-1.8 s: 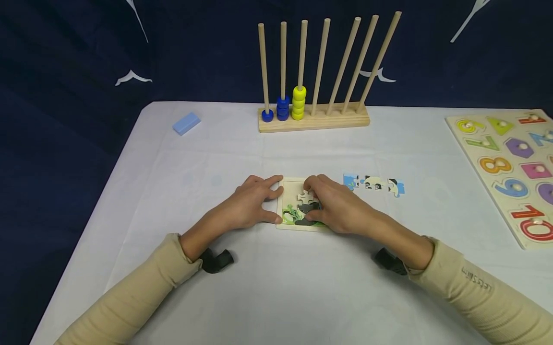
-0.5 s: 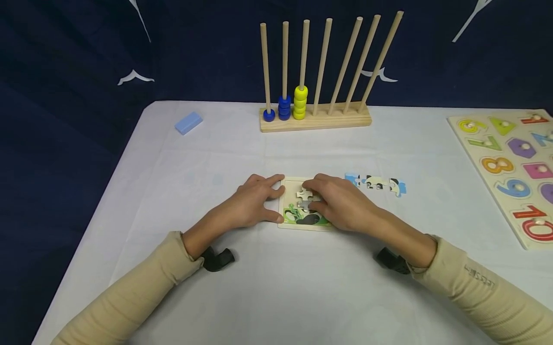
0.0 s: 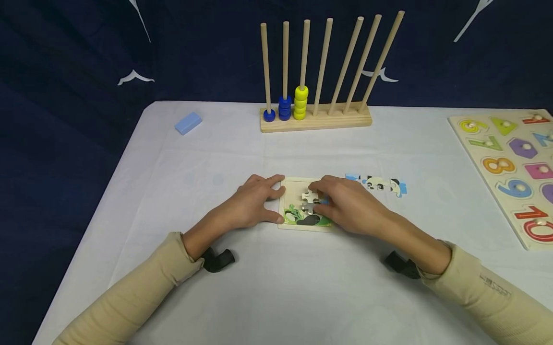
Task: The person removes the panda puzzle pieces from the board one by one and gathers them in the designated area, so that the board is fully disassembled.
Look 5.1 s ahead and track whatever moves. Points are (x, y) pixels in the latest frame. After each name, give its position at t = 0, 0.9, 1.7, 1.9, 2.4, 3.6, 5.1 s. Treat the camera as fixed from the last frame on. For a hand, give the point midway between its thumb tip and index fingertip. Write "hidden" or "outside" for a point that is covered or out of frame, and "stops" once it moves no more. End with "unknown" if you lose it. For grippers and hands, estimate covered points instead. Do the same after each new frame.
black-and-white panda face and chest puzzle piece: (310, 199) (345, 202) (380, 203) stops
right hand: (318, 201) (353, 206) (388, 206) (388, 206) (386, 204) (385, 202) (324, 208)

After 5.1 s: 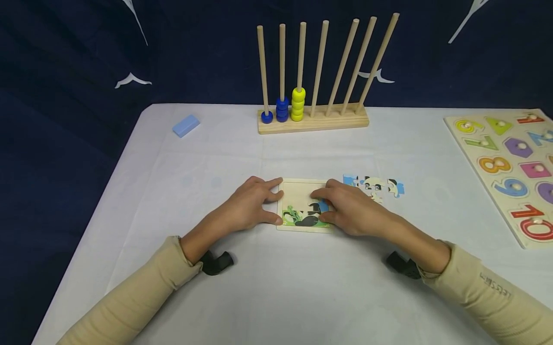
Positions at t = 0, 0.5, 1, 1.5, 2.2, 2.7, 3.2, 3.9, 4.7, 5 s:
blue sky and panda shoulder puzzle piece: (321, 205) (320, 204) (320, 204) (327, 199) (372, 202) (400, 205) stops
right hand: (322, 209) (323, 208) (324, 204) (330, 200) (376, 202) (405, 205) (405, 208) (402, 207) (324, 222) (298, 219)

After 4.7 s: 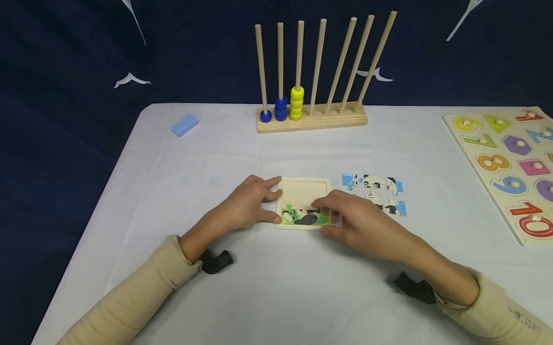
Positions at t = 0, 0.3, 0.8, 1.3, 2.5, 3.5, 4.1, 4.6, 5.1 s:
green bamboo corner puzzle piece: (289, 216) (290, 215) (290, 215) (289, 214) (296, 216) (347, 220) (354, 221) stops
right hand: (323, 220) (297, 217) (297, 217) (296, 215) (303, 215) (355, 222) (362, 223) (361, 223) (352, 222)

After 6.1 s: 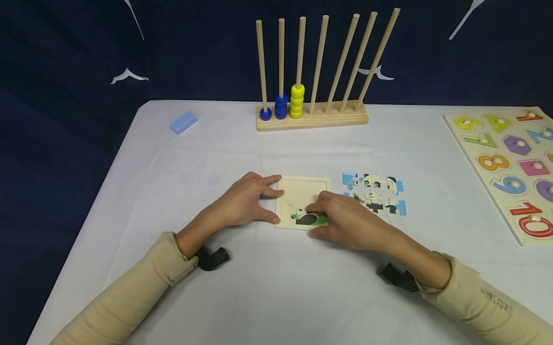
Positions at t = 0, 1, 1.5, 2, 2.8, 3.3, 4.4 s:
black-and-white panda legs puzzle piece: (305, 218) (300, 220) (300, 220) (298, 222) (324, 227) (364, 229) (376, 225)
right hand: (315, 223) (314, 223) (311, 225) (310, 223) (335, 229) (373, 232) (390, 225)

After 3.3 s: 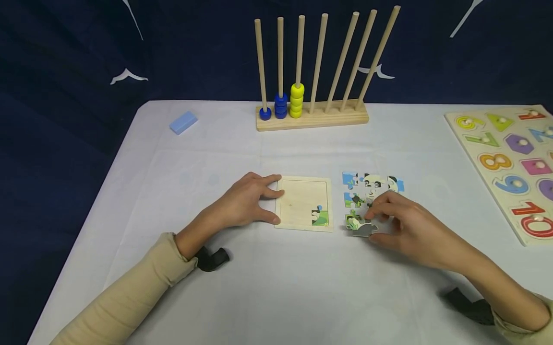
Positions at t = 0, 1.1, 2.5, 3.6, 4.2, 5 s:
black-and-white panda legs puzzle piece: (365, 229) (377, 225) hidden hidden hidden hidden
right hand: (374, 233) (390, 225) (333, 225) (328, 218) stops

